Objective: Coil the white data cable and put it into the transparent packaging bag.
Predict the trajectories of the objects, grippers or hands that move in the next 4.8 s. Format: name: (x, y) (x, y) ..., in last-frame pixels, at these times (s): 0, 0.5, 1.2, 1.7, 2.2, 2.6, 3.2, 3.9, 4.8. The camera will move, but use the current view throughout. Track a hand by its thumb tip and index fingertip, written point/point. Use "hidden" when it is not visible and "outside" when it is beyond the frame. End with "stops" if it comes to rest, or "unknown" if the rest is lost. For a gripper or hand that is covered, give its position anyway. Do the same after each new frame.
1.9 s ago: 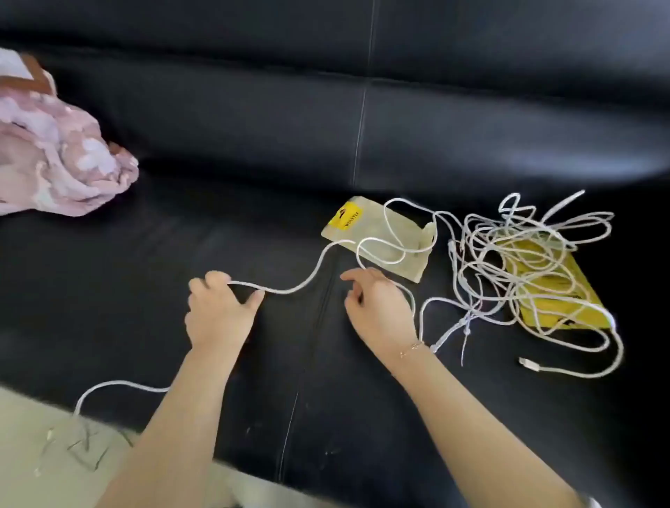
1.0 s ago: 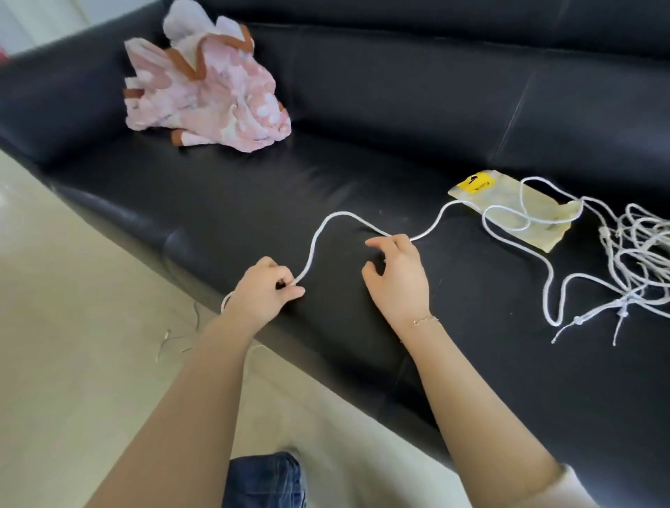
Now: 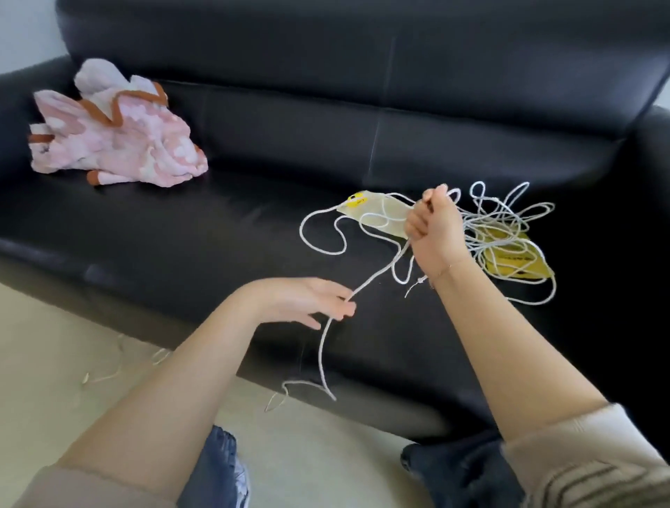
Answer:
white data cable: (393, 262) (408, 194) (433, 263) (409, 237) (420, 228) (400, 237) (391, 237) (387, 228) (416, 205)
left hand: (357, 309)/(352, 296) (384, 199)/(396, 212) (401, 280)/(404, 306) (387, 239)/(385, 253) (365, 244)/(362, 262) (390, 238)/(388, 259) (374, 232)/(374, 254) (375, 231)/(372, 257) (374, 220)/(370, 243)
right hand: (435, 191)/(427, 204) (446, 269)/(446, 290) (519, 193)/(511, 197) (441, 227)/(430, 200) (548, 235)/(559, 232) (403, 228)/(411, 204) (392, 244)/(389, 233) (393, 242)/(386, 209) (481, 189)/(472, 206)

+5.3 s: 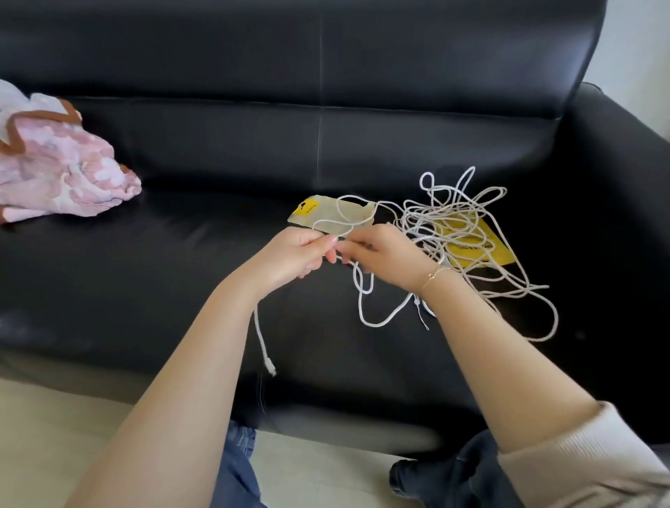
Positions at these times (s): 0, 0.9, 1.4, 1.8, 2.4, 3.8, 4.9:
white data cable: (356, 267) (371, 233) (368, 272) (365, 264) (370, 277) (359, 250) (352, 269)
left hand: (333, 234)/(332, 263) (325, 221)/(336, 222) (360, 248)/(372, 257) (320, 218)/(332, 225) (348, 261)/(360, 278) (348, 243)/(359, 252) (310, 223)/(317, 237)
right hand: (335, 245)/(343, 261) (396, 229)/(392, 249) (388, 274)/(382, 287) (394, 270)/(409, 300) (391, 256)/(389, 264) (380, 257)/(380, 266) (394, 262)/(395, 281)

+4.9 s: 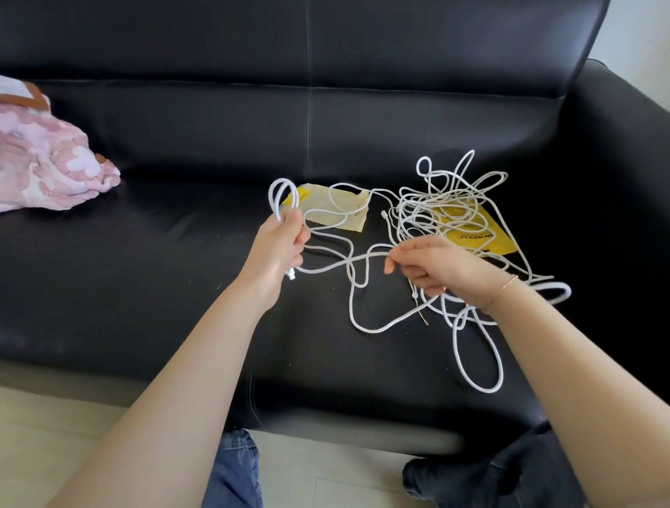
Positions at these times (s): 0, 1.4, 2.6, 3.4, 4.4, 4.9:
white data cable: (345, 262) (359, 229) (339, 258) (334, 267) (357, 265) (357, 271)
left hand: (298, 213)/(307, 228) (346, 236)/(347, 254) (309, 219)/(326, 227) (347, 240)/(357, 258) (377, 272)/(369, 292) (373, 282)/(372, 297)
right hand: (390, 254)/(391, 274) (400, 221)/(431, 247) (377, 257)/(385, 269) (383, 249)/(380, 267) (371, 247)/(364, 239) (370, 253)/(366, 260)

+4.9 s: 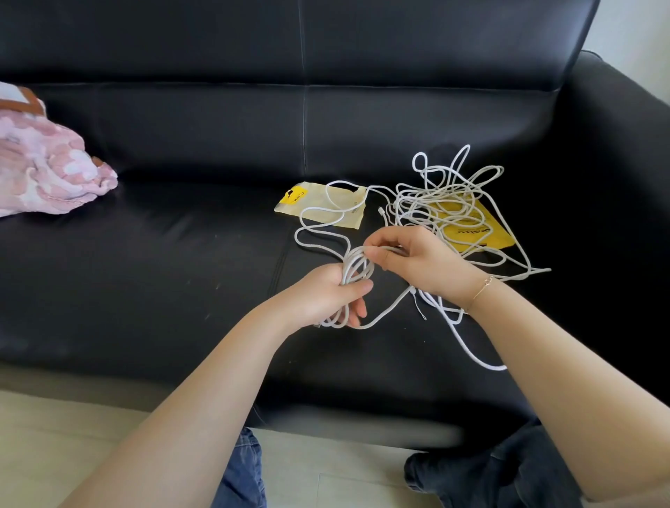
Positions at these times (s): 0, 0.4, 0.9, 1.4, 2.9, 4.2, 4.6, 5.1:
white data cable: (354, 267) (341, 251) (312, 233) (318, 259) (345, 267) (340, 262) (313, 231) (316, 234)
left hand: (371, 278)/(369, 293) (355, 260)/(351, 279) (329, 222)/(345, 233) (320, 223)/(334, 236) (368, 273)/(355, 297) (354, 275)/(342, 294) (342, 226)/(339, 246) (341, 226)/(352, 241)
right hand: (367, 250)/(363, 256) (372, 234)/(380, 244) (367, 240)/(374, 263) (356, 258)/(366, 282) (374, 248)/(373, 267) (371, 258)/(386, 262) (381, 228)/(384, 240) (356, 255)/(364, 270)

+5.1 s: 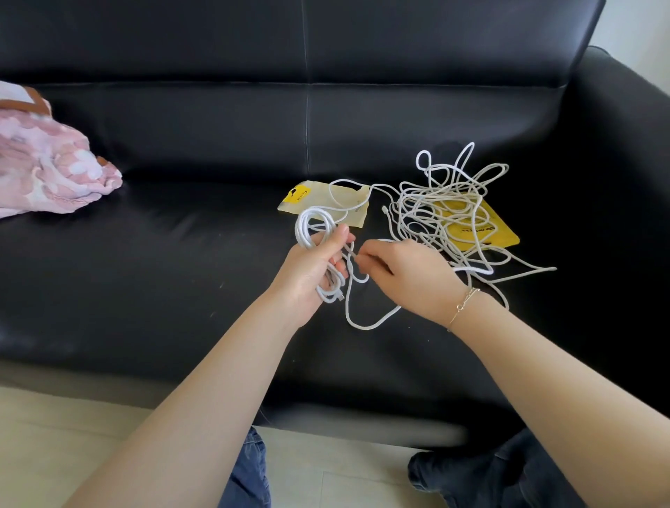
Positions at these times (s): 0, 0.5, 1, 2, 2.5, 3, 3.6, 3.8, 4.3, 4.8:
white data cable: (319, 233) (307, 261) (328, 253) (326, 242) (328, 235) (319, 260) (302, 248) (303, 252) (329, 253) (343, 259)
left hand: (344, 225)/(355, 240) (309, 217)/(318, 228) (358, 250)/(368, 266) (353, 239)/(345, 266) (356, 228)/(354, 245) (325, 216)/(335, 226) (302, 212)/(313, 220) (305, 215)/(313, 227) (355, 246)/(366, 262) (374, 262)/(361, 285)
right hand: (360, 254)/(368, 269) (389, 263)/(392, 282) (376, 251)/(382, 269) (394, 223)/(410, 240) (376, 235)/(378, 245) (384, 239)/(396, 257) (388, 254)/(396, 275) (392, 255)/(397, 272) (379, 254)/(384, 272) (385, 231)/(380, 240)

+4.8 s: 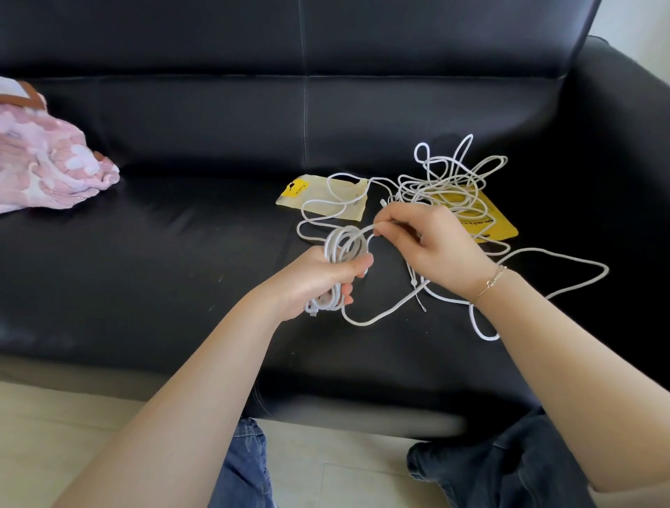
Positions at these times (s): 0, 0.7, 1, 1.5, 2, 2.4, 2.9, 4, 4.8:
white data cable: (341, 251) (315, 254) (320, 257) (324, 258) (322, 255) (318, 248) (309, 256) (336, 267) (317, 259)
left hand: (372, 254)/(359, 277) (342, 223)/(343, 236) (340, 226)/(349, 231) (339, 229)/(347, 241) (334, 226)/(341, 234) (324, 217)/(335, 226) (326, 223)/(324, 247) (365, 253)/(367, 268) (335, 219)/(338, 241)
right hand: (382, 223)/(378, 232) (394, 203)/(393, 211) (370, 243)/(373, 255) (360, 255)/(366, 264) (377, 247)/(370, 257) (357, 267)/(369, 282) (396, 251)/(393, 265) (392, 232)/(389, 247) (391, 215)/(404, 234)

